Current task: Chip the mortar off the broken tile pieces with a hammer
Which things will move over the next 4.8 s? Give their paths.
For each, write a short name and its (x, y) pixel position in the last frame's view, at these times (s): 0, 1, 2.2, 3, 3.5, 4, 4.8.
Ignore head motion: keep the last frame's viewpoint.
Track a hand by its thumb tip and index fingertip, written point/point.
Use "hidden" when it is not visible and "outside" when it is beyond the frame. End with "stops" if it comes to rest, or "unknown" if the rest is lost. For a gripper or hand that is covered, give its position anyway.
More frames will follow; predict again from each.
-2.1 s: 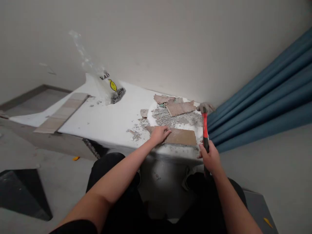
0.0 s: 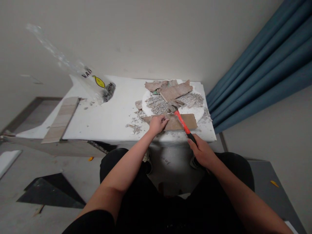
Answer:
claw hammer with red and black handle: (184, 126) (181, 132) (189, 120) (188, 122) (188, 122) (191, 118) (192, 120)
left hand: (169, 120)/(166, 122) (162, 118)/(162, 115) (184, 119)/(181, 115) (182, 118)/(180, 115) (181, 117)/(178, 114) (187, 124)/(184, 127) (170, 116)/(167, 120)
right hand: (188, 140)/(187, 142) (186, 144)/(186, 146) (182, 131)/(184, 132) (181, 131)/(184, 133) (182, 132)/(185, 133) (184, 129)/(187, 131) (186, 130)/(189, 132)

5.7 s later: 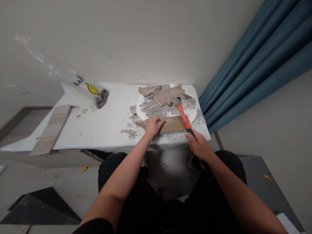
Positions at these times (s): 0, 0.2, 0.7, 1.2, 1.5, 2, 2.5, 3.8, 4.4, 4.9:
claw hammer with red and black handle: (186, 122) (179, 130) stops
left hand: (165, 120)/(162, 123) (165, 121)/(162, 124) (165, 121)/(162, 124) (165, 121)/(162, 124) (164, 121)/(162, 125) (165, 122)/(162, 125) (165, 122)/(162, 125) (152, 117)/(149, 111) (151, 113)/(153, 108) (153, 114)/(154, 108)
right hand: (186, 133)/(186, 139) (183, 140)/(186, 146) (182, 141)/(184, 146) (183, 139)/(185, 145) (183, 141)/(185, 145) (182, 141)/(183, 145) (182, 141)/(184, 146) (180, 141)/(183, 146) (180, 138)/(180, 143) (179, 139)/(181, 144)

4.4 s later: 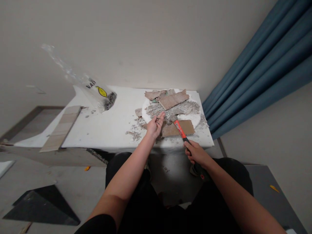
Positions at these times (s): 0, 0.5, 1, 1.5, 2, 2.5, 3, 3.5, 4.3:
left hand: (156, 116)/(158, 112) (158, 118)/(159, 112) (158, 115)/(159, 111) (162, 118)/(160, 114) (163, 116)/(163, 115) (162, 115)/(163, 115) (160, 118)/(163, 115) (161, 117)/(166, 115) (156, 109)/(156, 111)

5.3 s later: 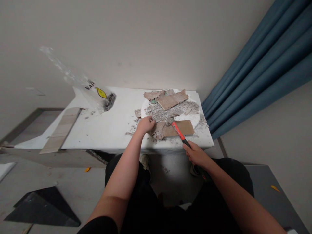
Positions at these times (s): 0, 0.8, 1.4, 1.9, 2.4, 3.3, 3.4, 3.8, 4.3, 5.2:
claw hammer with red and black handle: (182, 136) (181, 136) (181, 136) (181, 136) (190, 132) (186, 134) (186, 134) (188, 130) (184, 135) (185, 134)
left hand: (154, 121)/(153, 122) (157, 117)/(158, 118) (160, 116)/(165, 116) (162, 114)/(158, 122) (168, 122)/(167, 124) (168, 124)/(167, 126) stops
right hand: (183, 145)/(185, 149) (182, 145)/(186, 150) (182, 145)/(185, 150) (182, 145)/(185, 150) (189, 140)/(192, 145) (187, 142)/(189, 147) (187, 142)/(189, 147) (190, 141)/(189, 146) (188, 144)/(190, 150) (188, 144)/(189, 148)

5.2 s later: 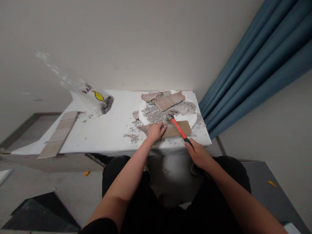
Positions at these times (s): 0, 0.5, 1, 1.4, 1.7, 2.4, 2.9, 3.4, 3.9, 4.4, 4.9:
claw hammer with red and black handle: (182, 133) (180, 135) (180, 134) (182, 135) (177, 137) (182, 136) (181, 137) (181, 137) (183, 135) (189, 132) (189, 131)
left hand: (166, 127)/(163, 128) (166, 127)/(164, 128) (166, 128)/(163, 128) (160, 128)/(161, 126) (158, 124)/(158, 122) (157, 128)/(153, 128) (156, 122)/(154, 123) (157, 121)/(157, 120) (163, 119)/(163, 118) (164, 121)/(162, 121) (163, 122)/(161, 120)
right hand: (185, 143)/(186, 147) (184, 144)/(186, 149) (184, 145)/(185, 149) (185, 145)/(186, 150) (182, 147)/(184, 152) (185, 145)/(187, 150) (184, 145)/(186, 150) (184, 145)/(186, 150) (187, 143)/(189, 148) (192, 139)/(193, 143) (191, 139)/(193, 144)

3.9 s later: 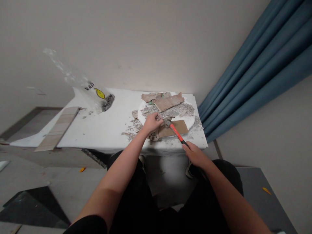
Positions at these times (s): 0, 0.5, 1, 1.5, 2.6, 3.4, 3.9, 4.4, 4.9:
claw hammer with red and black handle: (179, 136) (186, 134) (185, 133) (185, 134) (185, 134) (181, 132) (180, 133) (178, 136) (176, 137)
left hand: (161, 120)/(161, 119) (161, 122)/(160, 122) (161, 123)/(159, 121) (162, 124)/(160, 126) (164, 125)/(162, 127) (164, 126)/(163, 128) (164, 127)/(162, 129) (164, 128)/(162, 128) (154, 118)/(153, 118)
right hand: (183, 145)/(185, 150) (188, 141)/(189, 145) (187, 141)/(189, 146) (187, 142)/(188, 146) (187, 142)/(189, 146) (183, 143)/(184, 148) (182, 143)/(184, 148) (181, 146)/(182, 150) (179, 147)/(181, 152)

